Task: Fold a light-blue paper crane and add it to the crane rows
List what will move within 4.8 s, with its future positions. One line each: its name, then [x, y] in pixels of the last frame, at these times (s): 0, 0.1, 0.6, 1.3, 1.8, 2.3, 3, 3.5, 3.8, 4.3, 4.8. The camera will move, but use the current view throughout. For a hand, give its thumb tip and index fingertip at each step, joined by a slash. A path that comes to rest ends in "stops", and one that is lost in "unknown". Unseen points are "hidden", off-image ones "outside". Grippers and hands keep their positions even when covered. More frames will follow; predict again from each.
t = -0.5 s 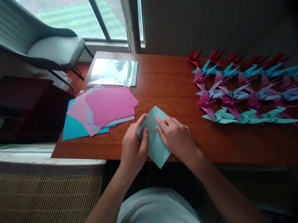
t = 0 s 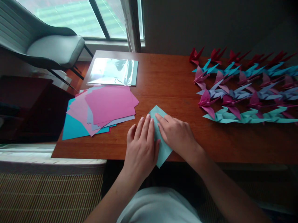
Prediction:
left hand: [157, 139]/[155, 120] [161, 141]/[156, 121] [167, 152]/[160, 125] [161, 147]/[154, 123] [164, 154]/[158, 127] [166, 156]/[158, 128] stops
right hand: [160, 124]/[156, 114] [160, 122]/[156, 113] [161, 122]/[154, 109] [162, 122]/[153, 108] [162, 123]/[154, 111] [161, 124]/[155, 111] [160, 124]/[155, 112] [160, 123]/[155, 111] [160, 123]/[155, 111] [160, 122]/[155, 109] [159, 120]/[156, 106]

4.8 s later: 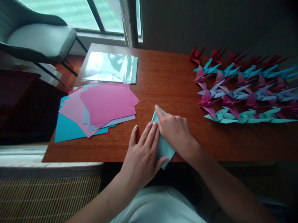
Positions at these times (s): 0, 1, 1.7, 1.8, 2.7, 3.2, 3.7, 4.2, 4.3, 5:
light-blue creased origami paper: [162, 138] [162, 138] [162, 139] [162, 139] [164, 136] [164, 137] [162, 136] [155, 150] [157, 148] [161, 141]
left hand: [169, 157]/[161, 129] [171, 156]/[161, 128] [171, 156]/[161, 129] [171, 157]/[161, 130] [171, 157]/[160, 129] [170, 155]/[160, 129] [155, 144]/[160, 131] [147, 129]/[150, 119] [148, 127]/[149, 114] [157, 138]/[158, 127]
right hand: [160, 120]/[157, 105] [161, 125]/[154, 112] [159, 128]/[152, 119] [159, 129]/[152, 121] [151, 122]/[152, 115] [153, 115]/[157, 108] [162, 106]/[163, 105] [168, 132]/[168, 112] [170, 130]/[170, 119] [172, 128]/[176, 126]

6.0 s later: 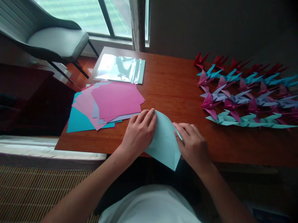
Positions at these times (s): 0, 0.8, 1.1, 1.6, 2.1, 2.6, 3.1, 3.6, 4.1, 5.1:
left hand: [154, 126]/[157, 115] [153, 123]/[158, 110] [154, 122]/[157, 110] [154, 122]/[157, 110] [153, 122]/[157, 110] [159, 135]/[164, 125] [158, 139]/[163, 126] stops
right hand: [175, 133]/[173, 123] [177, 136]/[167, 127] [175, 138]/[165, 130] [175, 138]/[164, 131] [175, 139]/[163, 132] [174, 139]/[162, 132] [173, 140]/[163, 131] [171, 145]/[163, 130] [162, 118]/[162, 115] [166, 121]/[165, 118]

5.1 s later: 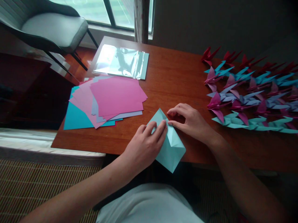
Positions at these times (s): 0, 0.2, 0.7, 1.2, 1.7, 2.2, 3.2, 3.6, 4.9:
left hand: [160, 139]/[167, 127] [160, 139]/[167, 127] [160, 139]/[167, 128] [160, 139]/[167, 127] [160, 139]/[168, 127] [159, 139]/[164, 127] [152, 128]/[148, 114] [160, 129]/[159, 121] [171, 153]/[165, 126]
right hand: [169, 121]/[169, 117] [167, 119]/[169, 117] [160, 104]/[164, 107] [165, 115]/[172, 114] [170, 123]/[176, 120] [185, 108]/[181, 112] [167, 127]/[170, 116] [166, 127]/[170, 117] [168, 124]/[165, 113]

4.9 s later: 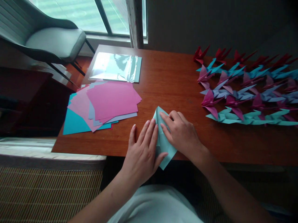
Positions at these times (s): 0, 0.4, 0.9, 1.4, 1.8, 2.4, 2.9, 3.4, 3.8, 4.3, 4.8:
right hand: [162, 124]/[160, 113] [162, 124]/[159, 111] [161, 124]/[158, 112] [161, 123]/[158, 111] [161, 123]/[158, 110] [161, 121]/[158, 107] [162, 121]/[157, 109] [160, 129]/[153, 120] [154, 128]/[151, 127] [154, 120]/[157, 113] [158, 106]/[164, 99]

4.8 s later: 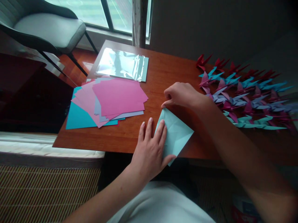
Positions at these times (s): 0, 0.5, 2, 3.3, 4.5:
light-blue creased origami paper: [169, 134] [170, 134] [168, 136] [171, 127] [171, 128]
left hand: [176, 155]/[167, 127] [177, 155]/[167, 127] [151, 121]/[155, 120] [151, 121]/[148, 114] [156, 126]/[154, 124]
right hand: [163, 105]/[169, 100] [162, 109]/[168, 104] [183, 127]/[182, 120] [202, 124]/[192, 115] [196, 127]/[189, 121]

